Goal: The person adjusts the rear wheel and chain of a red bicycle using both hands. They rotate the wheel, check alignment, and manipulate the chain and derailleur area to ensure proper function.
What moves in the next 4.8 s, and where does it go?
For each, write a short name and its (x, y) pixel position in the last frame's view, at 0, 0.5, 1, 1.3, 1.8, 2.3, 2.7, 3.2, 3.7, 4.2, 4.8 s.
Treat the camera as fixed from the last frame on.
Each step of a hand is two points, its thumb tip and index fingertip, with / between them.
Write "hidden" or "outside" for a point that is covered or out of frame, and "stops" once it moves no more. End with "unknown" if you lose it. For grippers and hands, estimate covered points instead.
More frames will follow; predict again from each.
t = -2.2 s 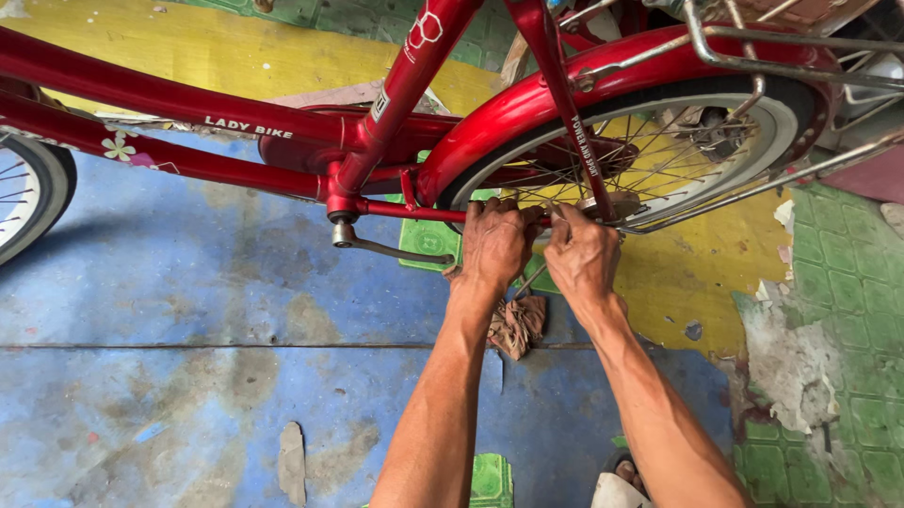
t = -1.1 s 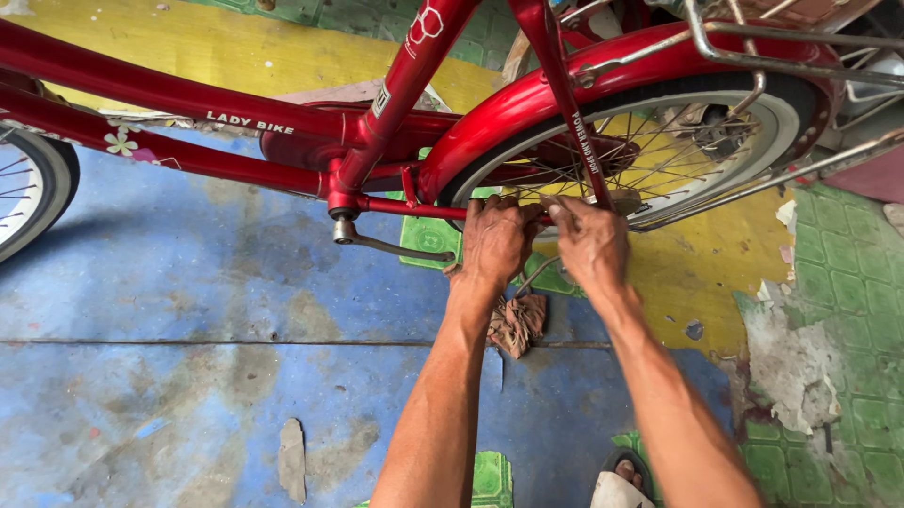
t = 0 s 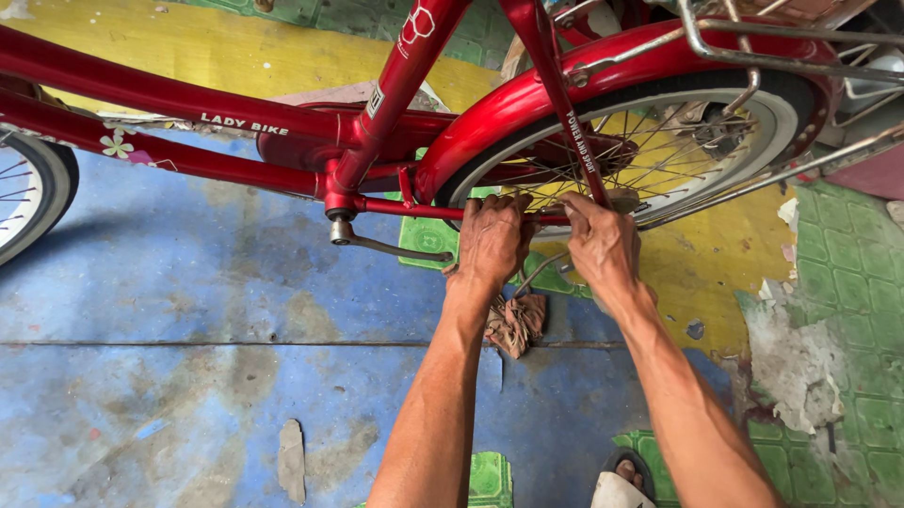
right hand: (573, 217)/(567, 200) (566, 215)/(557, 197) (575, 209)/(569, 197) (571, 212)/(556, 204) (578, 206)/(571, 193) (557, 216)/(546, 204) (557, 219)/(549, 199) (567, 214)/(561, 200) (555, 215)/(543, 205) (566, 207)/(566, 191) (554, 212)/(542, 213)

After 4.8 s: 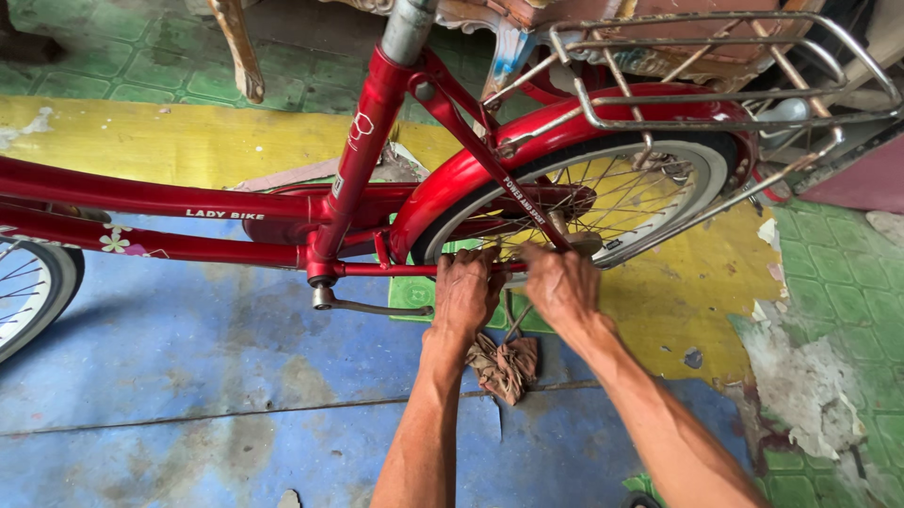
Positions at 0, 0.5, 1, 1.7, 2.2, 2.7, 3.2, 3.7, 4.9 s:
right hand: (534, 256)/(525, 257) (553, 256)/(545, 236) (536, 262)/(527, 235) (555, 256)/(543, 243) (532, 255)/(520, 252) (542, 259)/(524, 245) (547, 251)/(535, 246) (540, 254)/(538, 273) (550, 256)/(536, 238)

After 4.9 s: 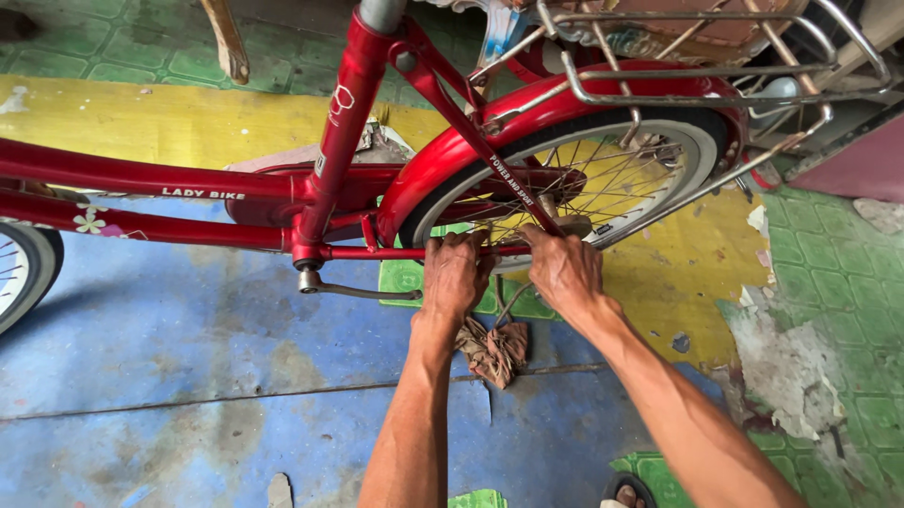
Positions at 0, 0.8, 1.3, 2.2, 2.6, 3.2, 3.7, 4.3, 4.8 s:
red bicycle: (345, 196) (343, 196) (344, 196) (344, 197) (345, 198) (346, 197) (344, 199) (342, 202) (330, 234)
left hand: (495, 260)/(488, 231) (493, 259)/(487, 231) (496, 259)/(487, 232) (493, 260)/(487, 232) (494, 261)/(490, 233) (494, 260)/(489, 232) (495, 258)/(485, 231) (488, 261)/(482, 235) (475, 280)/(466, 259)
right hand: (541, 241)/(527, 224) (527, 243)/(517, 238) (534, 238)/(524, 229) (527, 237)/(530, 257) (527, 237)/(526, 271) (530, 247)/(530, 269) (534, 240)/(522, 228) (525, 244)/(514, 235) (504, 276)/(496, 246)

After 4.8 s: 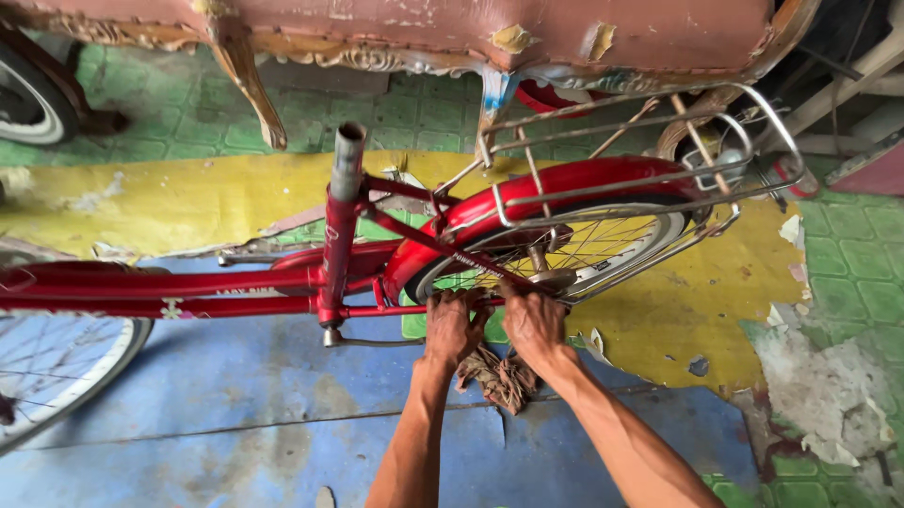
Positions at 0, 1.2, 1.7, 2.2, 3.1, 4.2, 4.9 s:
left hand: (490, 310)/(482, 290) (489, 321)/(488, 310) (492, 325)/(491, 309) (492, 324)/(491, 310) (491, 325)/(491, 308) (490, 322)/(486, 303) (486, 325)/(482, 305)
right hand: (519, 304)/(511, 275) (513, 318)/(508, 301) (532, 312)/(524, 309) (527, 312)/(521, 299) (514, 312)/(501, 297) (540, 388)/(539, 372) (506, 380)/(520, 368)

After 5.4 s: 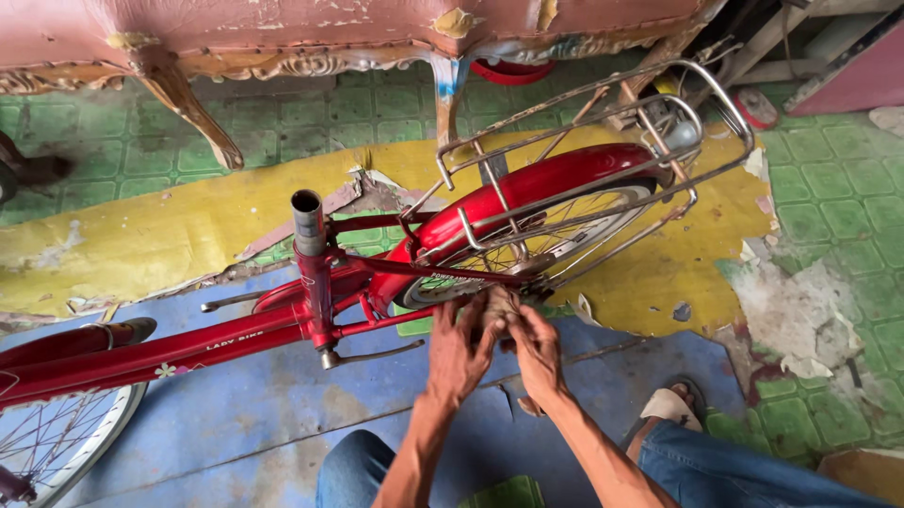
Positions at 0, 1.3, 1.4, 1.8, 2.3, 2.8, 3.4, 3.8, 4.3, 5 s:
crumpled brown rag: (497, 308) (470, 300) (477, 301) (481, 290) (469, 300) (491, 300) (509, 308) (505, 293) (505, 356) (494, 383)
left hand: (497, 322)/(480, 293) (460, 298)/(471, 307) (471, 302)/(483, 294) (493, 303)/(503, 281) (479, 314)/(478, 303) (505, 307)/(514, 297) (498, 281)/(498, 280) (495, 297)/(499, 291) (505, 365)/(509, 354) (485, 313)/(498, 275)
right hand: (509, 315)/(502, 307) (587, 259)/(578, 264) (587, 258)/(578, 264) (590, 258)/(580, 262) (587, 255)/(577, 261) (588, 256)/(578, 263) (581, 260)/(570, 265) (576, 263)/(567, 268) (585, 263)/(575, 268) (593, 281)/(594, 271)

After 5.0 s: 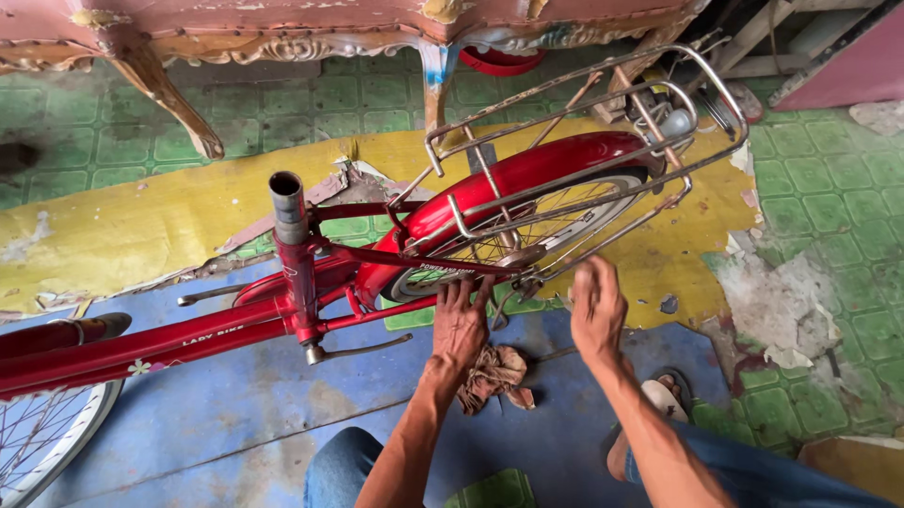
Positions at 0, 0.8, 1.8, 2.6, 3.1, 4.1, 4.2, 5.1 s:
left hand: (474, 307)/(488, 268) (464, 309)/(477, 280) (469, 289)/(471, 283) (472, 288)/(474, 278) (481, 275)/(480, 275) (483, 271)/(481, 266) stops
right hand: (582, 273)/(584, 263) (534, 382)/(540, 381) (470, 312)/(480, 289) (520, 289)/(526, 282) (594, 225)/(574, 258) (587, 209)/(574, 242) (586, 209)/(572, 242) (579, 212)/(563, 246)

